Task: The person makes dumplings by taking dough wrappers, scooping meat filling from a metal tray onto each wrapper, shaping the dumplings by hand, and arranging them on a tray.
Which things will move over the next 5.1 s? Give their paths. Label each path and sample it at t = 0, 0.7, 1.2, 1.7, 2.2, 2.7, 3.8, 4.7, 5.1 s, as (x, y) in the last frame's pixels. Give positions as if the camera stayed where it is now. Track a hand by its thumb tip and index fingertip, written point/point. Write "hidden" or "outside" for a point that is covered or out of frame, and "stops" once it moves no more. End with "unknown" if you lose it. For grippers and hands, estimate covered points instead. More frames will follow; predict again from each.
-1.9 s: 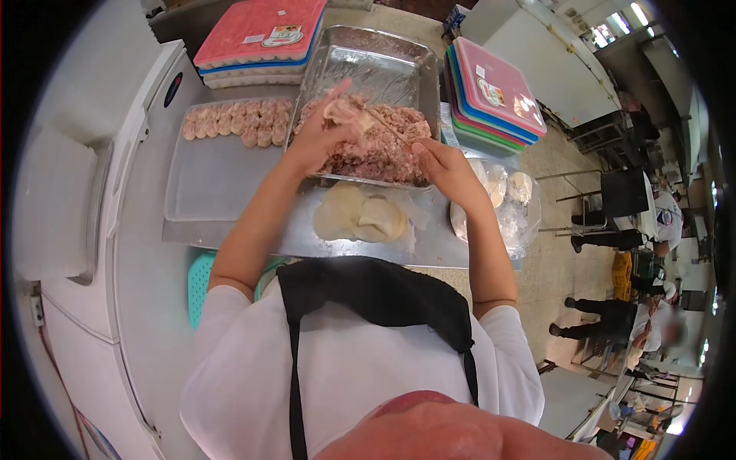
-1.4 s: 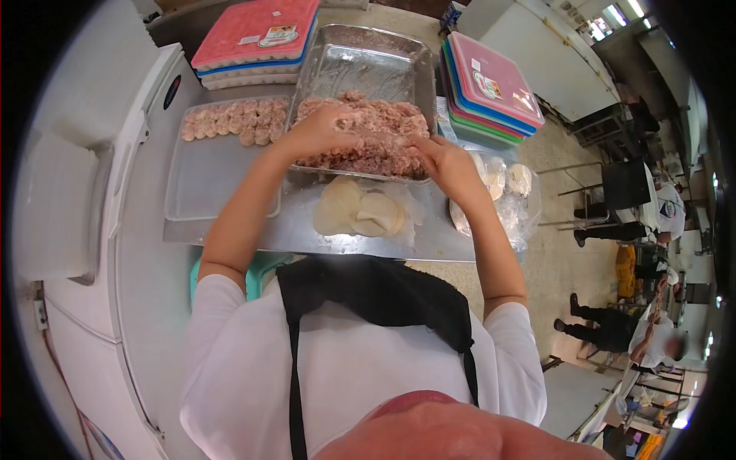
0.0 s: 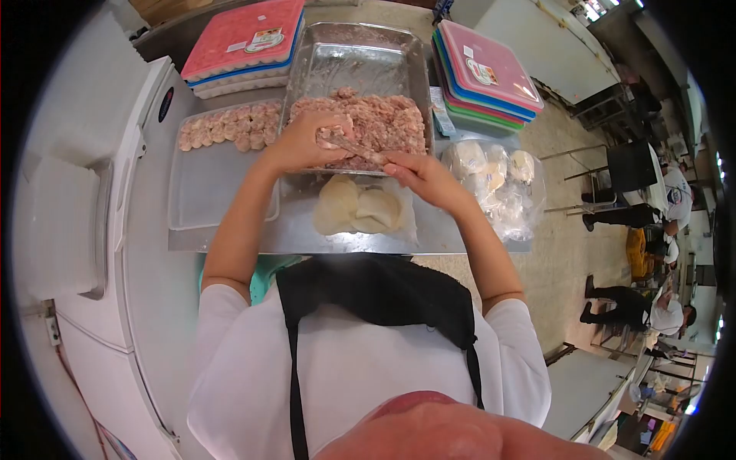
flat filling spatula: (363, 153) (358, 139) (381, 125) (381, 141) (413, 170) (409, 169) (364, 139) (377, 131) (377, 139)
meat dumpling in round wrapper: (331, 136) (284, 132) (213, 150) (231, 144) stops
meat dumpling in round wrapper: hidden hidden hidden hidden hidden (366, 186) (314, 118) (324, 115) (337, 127)
left hand: (343, 158)/(349, 128) (301, 145)/(292, 123) (221, 158)/(204, 143) (236, 148)/(219, 122) (346, 182)/(349, 169) (364, 189)/(364, 184) (272, 103)/(317, 88) (349, 130)/(350, 95) (346, 145)/(348, 123)
right hand: (390, 173)/(383, 160) (381, 155)/(380, 145) (395, 152)/(390, 150) (398, 158)/(393, 144) (424, 178)/(429, 179) (417, 172)/(425, 176) (389, 155)/(391, 146) (397, 145)/(393, 146) (402, 148)/(399, 139)

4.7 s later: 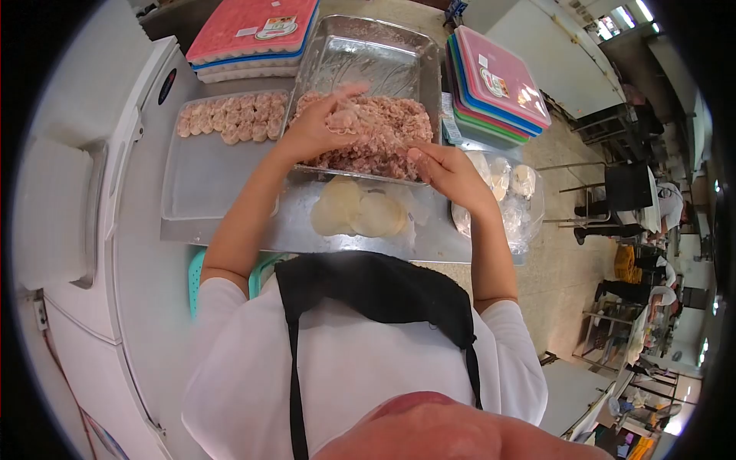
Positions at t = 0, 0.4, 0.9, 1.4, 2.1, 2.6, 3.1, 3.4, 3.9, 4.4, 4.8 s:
flat filling spatula: (391, 138) (387, 144) (413, 150) (390, 139) (378, 135) (394, 143) (393, 130) (387, 137) (419, 170) (392, 171) (382, 169)
meat dumpling in round wrapper: (343, 120) (350, 129) (341, 128) (337, 124) (337, 130) (255, 126) (203, 140) (208, 131) (217, 139) stops
left hand: (362, 134)/(367, 98) (356, 148)/(358, 125) (357, 151)/(357, 101) (344, 143)/(343, 114) (350, 149)/(349, 121) (267, 137)/(258, 119) (224, 147)/(207, 131) (224, 139)/(207, 118) (294, 157)/(295, 136) (343, 209)/(341, 197) (343, 187)/(343, 179)
right hand: (411, 155)/(405, 155) (412, 157)/(409, 146) (433, 165)/(428, 152) (419, 164)/(416, 152) (418, 158)/(416, 143) (402, 156)/(396, 150) (402, 155)/(395, 153) (397, 160)/(391, 154) (428, 171)/(437, 172) (408, 176)/(409, 178) (390, 176)/(398, 177)

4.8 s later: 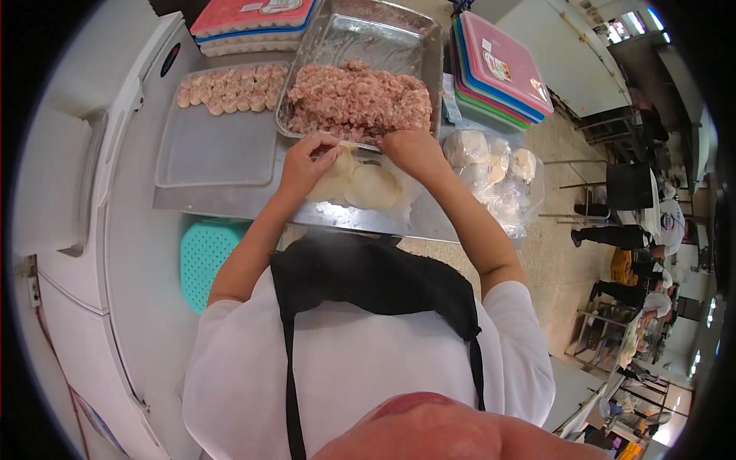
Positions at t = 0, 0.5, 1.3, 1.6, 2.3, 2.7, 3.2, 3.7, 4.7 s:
flat filling spatula: (378, 139) (404, 145) (387, 138) (356, 127) (378, 103) (403, 119) (372, 128) (358, 79) (391, 76)
meat dumpling in round wrapper: hidden hidden hidden (361, 159) (362, 137) (326, 112) (282, 81) (336, 81) (333, 52)
round dough wrapper: hidden hidden hidden hidden (370, 142) (402, 164) (391, 189) stops
left hand: (337, 153)/(338, 145) (349, 153)/(355, 150) (365, 170)/(369, 162) (358, 165)/(364, 156) (358, 125)/(368, 116) (307, 94)/(324, 89) (271, 73)/(276, 57) (307, 66)/(330, 58) (338, 63)/(335, 38)
right hand: (386, 146)/(394, 148) (422, 147)/(427, 151) (395, 144)/(404, 150) (363, 130)/(374, 132) (372, 133)/(379, 138) (400, 141)/(402, 146) (370, 136)/(382, 138) (376, 102)/(371, 116) (422, 103)/(411, 113)

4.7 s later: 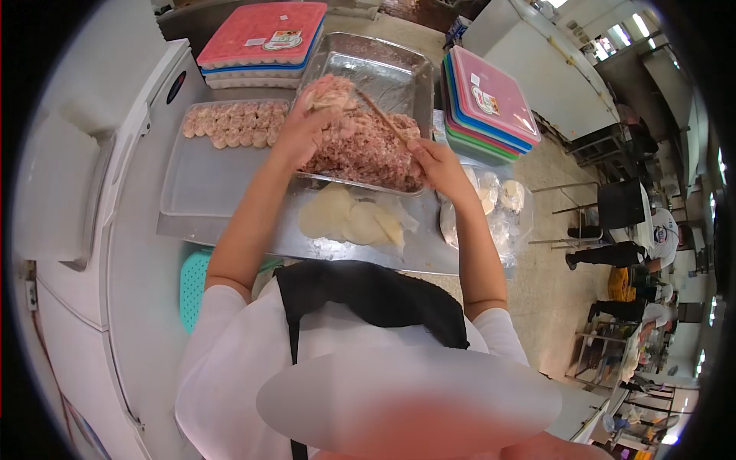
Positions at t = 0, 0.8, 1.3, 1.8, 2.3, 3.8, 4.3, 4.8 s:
flat filling spatula: (384, 118) (376, 140) (384, 163) (395, 145) (370, 151) (384, 182) (388, 169) (392, 182)
meat dumpling in round wrapper: (331, 98) (334, 128) (342, 140) (324, 136) (257, 131) (208, 143) stops
left hand: (336, 108)/(332, 82) (345, 146)/(338, 128) (352, 161)/(355, 132) (337, 159)/(339, 128) (270, 145)/(262, 122) (325, 216)/(320, 207) (346, 215)/(346, 201) (390, 239)/(395, 229)
right hand: (412, 144)/(403, 153) (400, 164)/(401, 151) (408, 179)/(404, 166) (419, 157)/(416, 148) (382, 164)/(376, 163) (392, 189)/(401, 187) (405, 163)/(407, 165) (406, 183)/(409, 184)

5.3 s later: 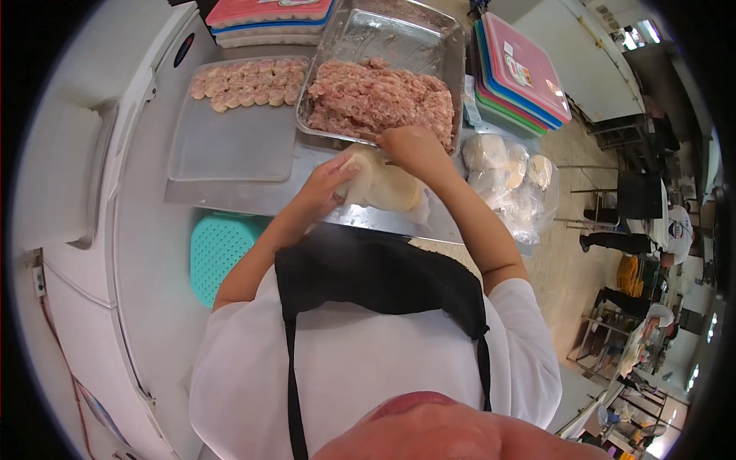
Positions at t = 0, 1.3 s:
flat filling spatula: (375, 136) (345, 126)
round dough wrapper: (358, 176) (257, 131)
left hand: (355, 168)/(364, 158) (244, 126)/(248, 117)
right hand: (387, 145)/(391, 148) (363, 134)/(369, 135)

